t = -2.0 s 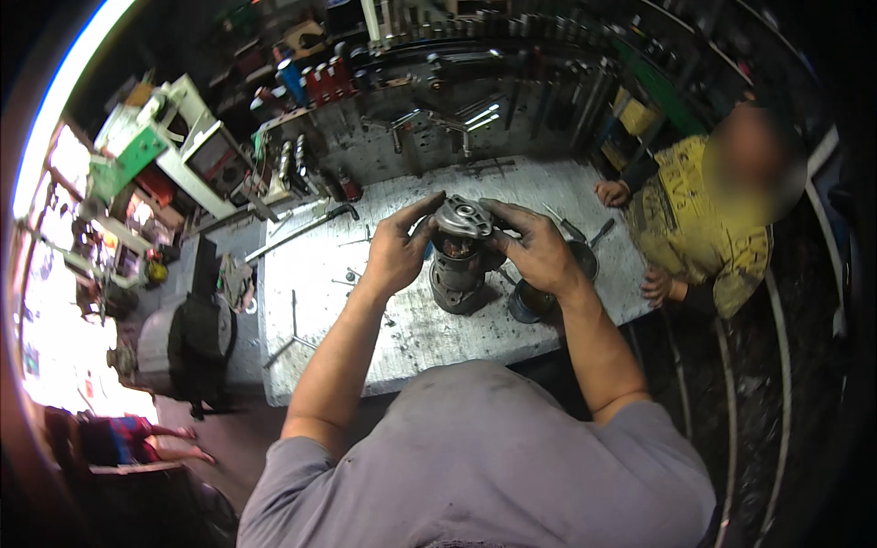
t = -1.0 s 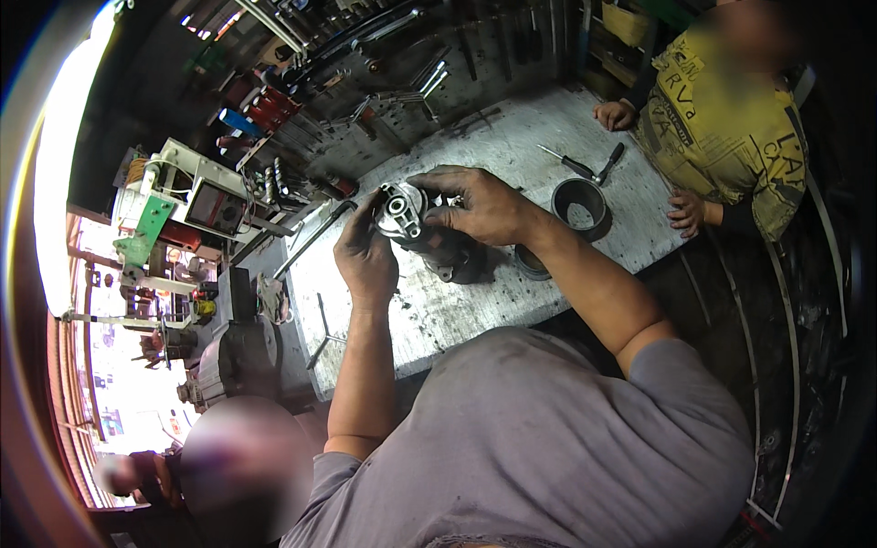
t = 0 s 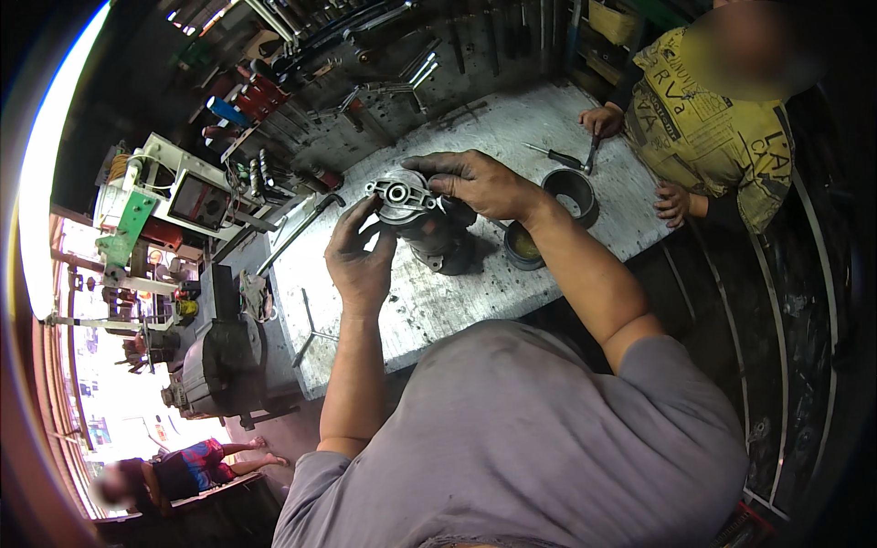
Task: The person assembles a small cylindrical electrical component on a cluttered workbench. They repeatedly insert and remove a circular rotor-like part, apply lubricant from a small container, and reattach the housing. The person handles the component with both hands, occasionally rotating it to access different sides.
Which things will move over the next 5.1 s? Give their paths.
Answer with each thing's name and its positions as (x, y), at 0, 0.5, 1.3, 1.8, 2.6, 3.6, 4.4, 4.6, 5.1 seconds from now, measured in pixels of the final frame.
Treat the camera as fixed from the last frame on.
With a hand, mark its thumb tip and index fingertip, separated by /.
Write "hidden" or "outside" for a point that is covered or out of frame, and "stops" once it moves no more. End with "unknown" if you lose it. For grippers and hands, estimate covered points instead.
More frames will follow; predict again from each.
silver motor end cap: (399, 195) (395, 185) (469, 231) (504, 156) (505, 169) stops
round brush holder plate: hidden hidden (456, 245) (398, 254) (423, 214) (419, 185) (415, 195) stops
left hand: (391, 226)/(374, 195) (382, 211)/(364, 182) (448, 252)/(440, 231) (379, 268)/(369, 250) (402, 229)/(391, 212) (431, 231)/(418, 215) (430, 234)/(414, 221) stops
right hand: (428, 185)/(404, 166) (430, 185)/(407, 159) (469, 276)/(469, 208) (505, 177)/(520, 151) (430, 258)/(412, 180) (432, 221)/(409, 165) (434, 230)/(408, 174) stops

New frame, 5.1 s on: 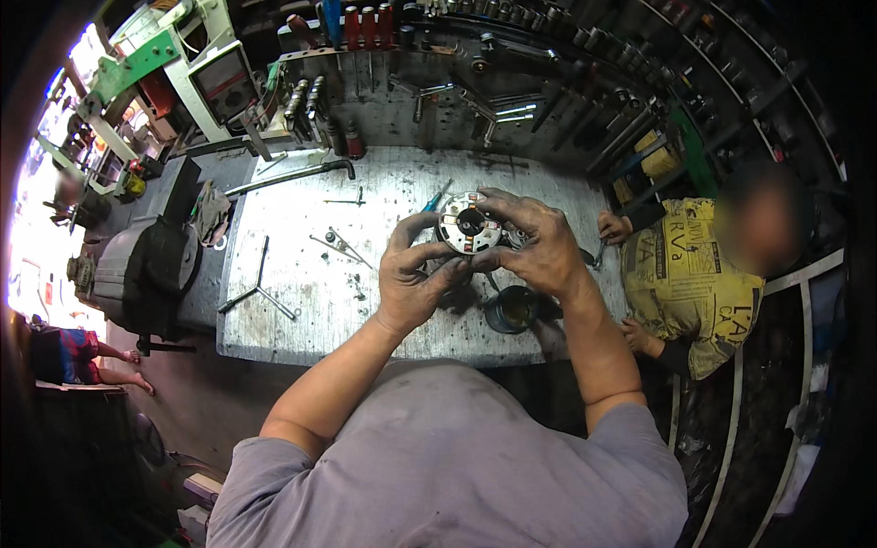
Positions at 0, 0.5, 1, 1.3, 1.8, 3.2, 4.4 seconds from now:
left hand: (462, 267)/(456, 249) (463, 268)/(457, 250) (458, 264)/(446, 243) (434, 219)/(436, 198) (472, 221)/(486, 212) (463, 232)/(464, 226) (443, 273)/(452, 236)
right hand: (478, 265)/(478, 199) (475, 265)/(478, 204) (475, 267)/(476, 207) (477, 272)/(478, 210) (497, 289)/(503, 220) (478, 305)/(475, 241) (485, 269)/(468, 238)

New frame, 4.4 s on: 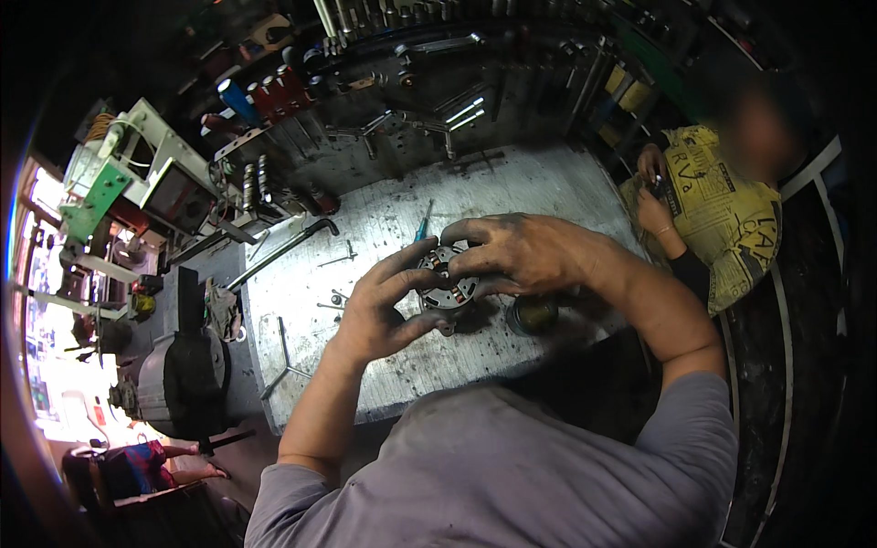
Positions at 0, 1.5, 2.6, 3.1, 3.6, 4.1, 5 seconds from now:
dark cylindrical starter motor body: (454, 307) (454, 307) (454, 307) (454, 307) (454, 307) (454, 307) (477, 315)
left hand: (442, 315)/(437, 277) (439, 309)/(434, 274) (382, 387)/(356, 365) (351, 389)/(337, 368) (395, 346)/(383, 297) (442, 305)/(434, 275) (448, 299)/(439, 215)
right hand: (483, 297)/(453, 273) (485, 283)/(452, 239) (481, 378)/(467, 362) (397, 352)/(397, 334) (426, 368)/(431, 354) (484, 359)/(484, 341) (471, 296)/(481, 279)

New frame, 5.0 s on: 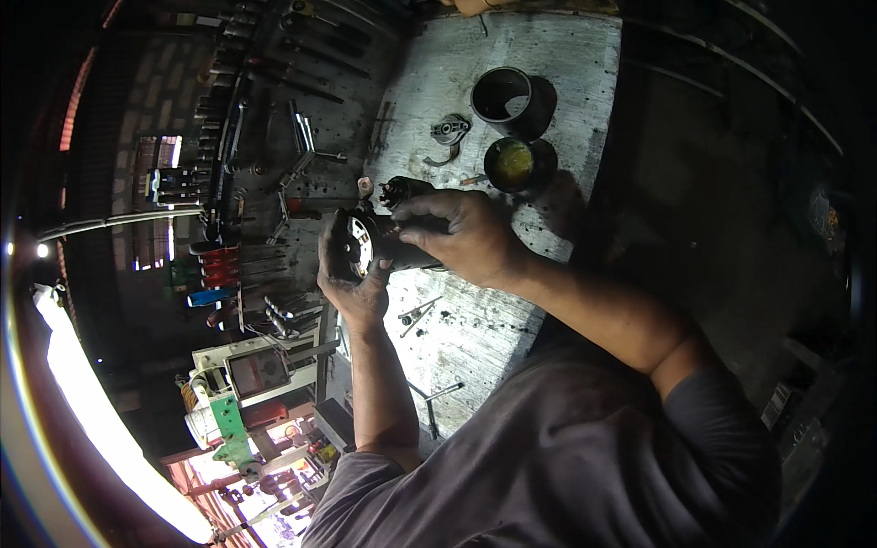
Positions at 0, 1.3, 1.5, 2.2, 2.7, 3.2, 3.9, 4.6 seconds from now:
left hand: (390, 256)/(339, 212) (387, 257)/(347, 211) (386, 261)/(347, 212) (390, 276)/(347, 213) (392, 273)/(345, 212) (392, 268)/(346, 208) (395, 273)/(361, 220) (394, 261)/(354, 220)
right hand: (402, 235)/(396, 215) (385, 237)/(379, 221) (385, 237)/(378, 219) (383, 234)/(374, 219) (388, 256)/(372, 232) (381, 238)/(377, 224) (395, 259)/(394, 242) (380, 245)/(384, 239)

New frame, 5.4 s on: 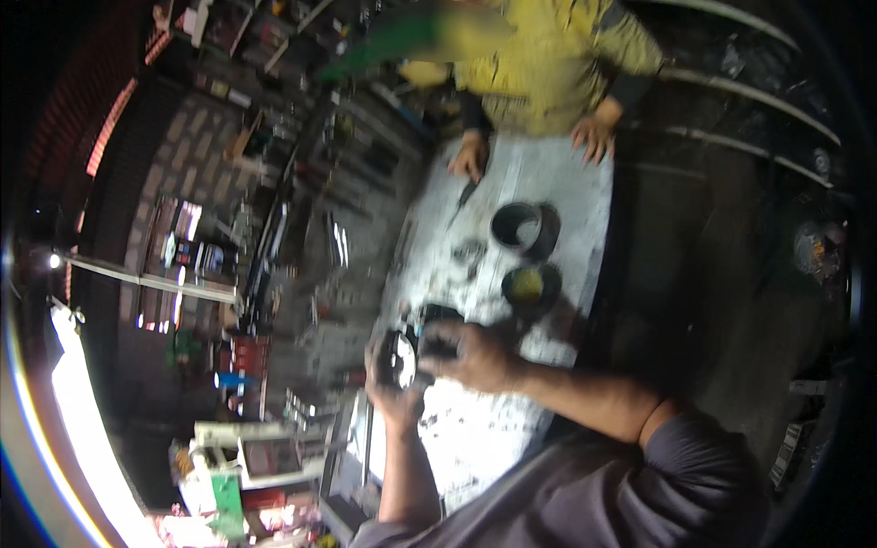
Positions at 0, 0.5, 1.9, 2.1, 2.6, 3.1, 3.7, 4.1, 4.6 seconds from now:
dark cylindrical starter motor body: (433, 352) (426, 361) (425, 359) (418, 367) (422, 366) (423, 366) (420, 367) (421, 368) (432, 362)
left hand: (434, 374)/(391, 331) (425, 388)/(378, 330) (414, 378)/(375, 331) (413, 385)/(378, 329) (414, 384)/(376, 327) (415, 382)/(376, 328) (417, 384)/(373, 329) (419, 384)/(374, 330) (430, 382)/(382, 328)
right hand: (422, 365)/(424, 354) (421, 362)/(420, 350) (420, 361)/(421, 352) (414, 347)/(406, 339) (410, 343)/(418, 344) (419, 351)/(411, 336) (412, 357)/(409, 342) (419, 357)/(411, 342) (422, 350)/(417, 341)

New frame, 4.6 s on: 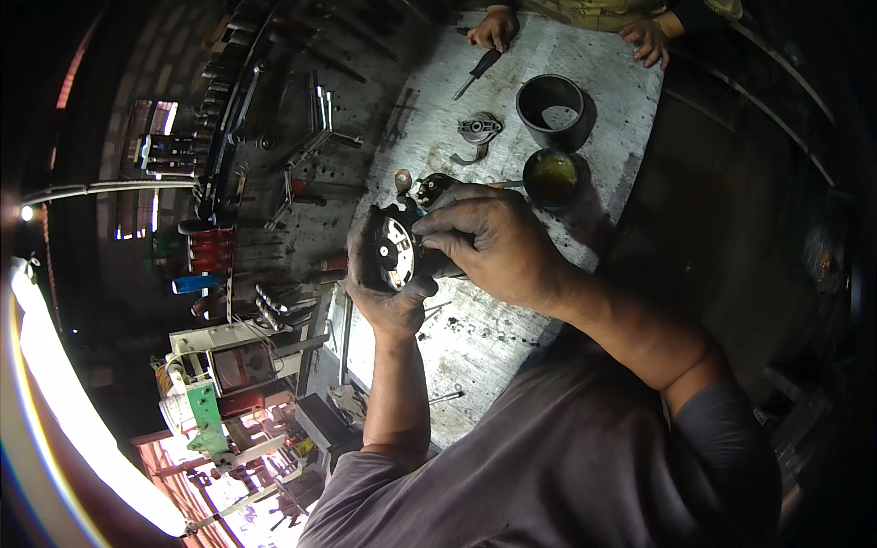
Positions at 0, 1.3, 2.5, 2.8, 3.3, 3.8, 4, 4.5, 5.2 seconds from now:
round brush holder plate: (393, 252) (398, 252) (422, 240) (426, 237) (420, 239) (418, 246) (422, 246) (418, 247) (419, 253)
dark cylindrical starter motor body: (436, 256) (439, 253) (450, 268) hidden hidden hidden hidden hidden hidden
left hand: (434, 286)/(370, 209) (447, 294)/(378, 204) (456, 256)/(412, 199) (467, 256)/(414, 196) (463, 268)/(384, 187) (454, 269)/(411, 208) (450, 269)/(414, 207) (451, 268)/(406, 204) (458, 273)/(407, 205)
right hand: (425, 241)/(420, 228) (430, 249)/(421, 235) (453, 232)/(448, 219) (462, 227)/(424, 216) (448, 246)/(435, 235) (446, 247)/(438, 237) (443, 246)/(442, 235) (444, 243)/(433, 239) (449, 249)/(440, 239)

